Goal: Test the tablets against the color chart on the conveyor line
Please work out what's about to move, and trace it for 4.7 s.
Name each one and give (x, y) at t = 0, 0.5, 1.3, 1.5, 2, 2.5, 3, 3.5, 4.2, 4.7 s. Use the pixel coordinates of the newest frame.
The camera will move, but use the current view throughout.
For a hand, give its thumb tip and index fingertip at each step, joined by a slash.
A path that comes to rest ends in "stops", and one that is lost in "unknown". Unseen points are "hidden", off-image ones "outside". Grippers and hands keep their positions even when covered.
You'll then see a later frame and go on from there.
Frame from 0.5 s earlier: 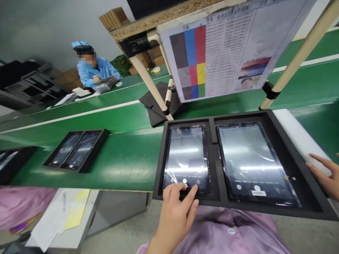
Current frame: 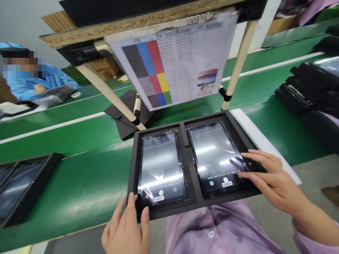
black tablet: (160, 168) (160, 168) (161, 168) (173, 171) (190, 173) (192, 180) (192, 186) outside (153, 188) outside
black tablet: (216, 157) (216, 157) (216, 157) (216, 157) (216, 157) (216, 157) (216, 157) (216, 157) (216, 157) (225, 160)
left hand: (143, 208)/(133, 189) (151, 201)/(142, 187) (125, 200)/(134, 175) (126, 228)/(128, 194) (190, 214)/(136, 194) (191, 205)/(126, 222) (162, 232)/(134, 192) (152, 208)/(143, 187) (129, 185)/(131, 169) (125, 186)/(123, 165)
right hand: (252, 173)/(238, 174) (263, 170)/(245, 171) (228, 181)/(214, 167) (221, 200)/(210, 157) (246, 184)/(220, 180) (246, 191)/(220, 187) (251, 190)/(218, 191) unknown

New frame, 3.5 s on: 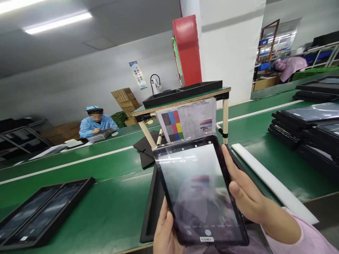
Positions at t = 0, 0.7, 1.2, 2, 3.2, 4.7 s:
black tablet: (197, 192) (174, 192) (177, 189) stops
black tablet: (220, 180) (220, 180) (222, 181) (192, 176) (195, 180) (222, 179)
left hand: (168, 211)/(163, 195) (154, 193)/(154, 185) (154, 189)/(150, 180) (195, 208)/(156, 192) (187, 217)/(157, 197) (192, 193)/(192, 177)
right hand: (231, 183)/(226, 148) (235, 184)/(240, 185) (232, 174)/(230, 168) (222, 173)/(212, 167) (226, 178)/(206, 174) (229, 152)/(220, 151)

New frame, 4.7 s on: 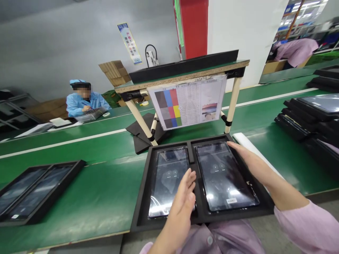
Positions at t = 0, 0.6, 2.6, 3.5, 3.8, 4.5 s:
black foam tray: (37, 190) (37, 190) hidden (66, 211) (122, 208) (196, 178)
black tablet: (20, 189) (20, 189) hidden (33, 230) (92, 213) (151, 184)
black tablet: (47, 190) (47, 190) hidden (80, 198) (128, 200) (213, 176)
left hand: (189, 191)/(189, 171) (165, 181)/(169, 173) unknown
right hand: (237, 146)/(223, 142) (236, 163)/(225, 159) unknown

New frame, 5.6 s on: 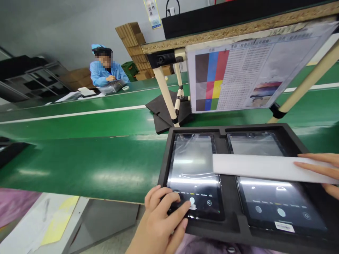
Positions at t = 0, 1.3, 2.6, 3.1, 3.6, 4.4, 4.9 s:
black tablet: (195, 174) (195, 174) (195, 174) (195, 174) (195, 174) (208, 178) (248, 166)
left hand: (178, 213)/(190, 205) (200, 219)/(215, 215) (199, 223)/(209, 206) (176, 213)/(175, 190) (179, 205)/(170, 184) (198, 187)/(185, 162) (217, 221)/(201, 178)

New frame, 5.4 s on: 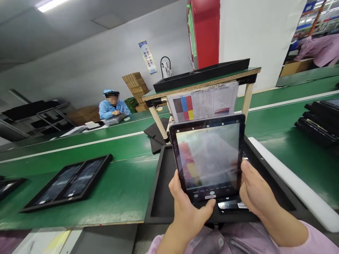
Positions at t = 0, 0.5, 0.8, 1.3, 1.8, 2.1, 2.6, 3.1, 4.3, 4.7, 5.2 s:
black tablet: (209, 159) (208, 158) (207, 158) (225, 192) (219, 191) (179, 183) (168, 190) stops
black tablet: (235, 200) (235, 200) (235, 200) (235, 200) (235, 200) (235, 200) (239, 173) (244, 174) (204, 157) (205, 157) (223, 183)
left hand: (206, 194)/(174, 172) (208, 188)/(174, 171) (207, 192)/(173, 171) (175, 189)/(174, 173) (176, 193)/(172, 176) (157, 181)/(154, 171) (154, 171)/(152, 164) (197, 193)/(194, 174) (203, 189)/(167, 173) (194, 189)/(169, 171) (179, 186)/(177, 170)
right hand: (241, 158)/(226, 156) (241, 159)/(226, 155) (241, 159)/(225, 155) (267, 178)/(253, 139) (254, 165)/(247, 135) unknown

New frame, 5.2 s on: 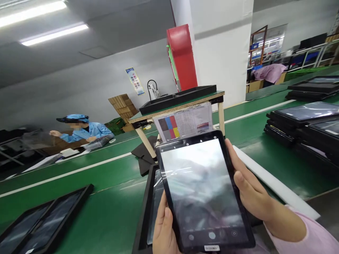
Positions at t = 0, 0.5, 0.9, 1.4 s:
black tablet: (202, 192) (215, 185) (217, 183) (217, 183)
left hand: (165, 204)/(165, 188) (186, 184)/(185, 177) (181, 191)/(178, 176) (158, 198)/(163, 189)
right hand: (232, 170)/(223, 143) (238, 137)/(222, 139) (221, 156)/(213, 154) (221, 169)/(212, 165)

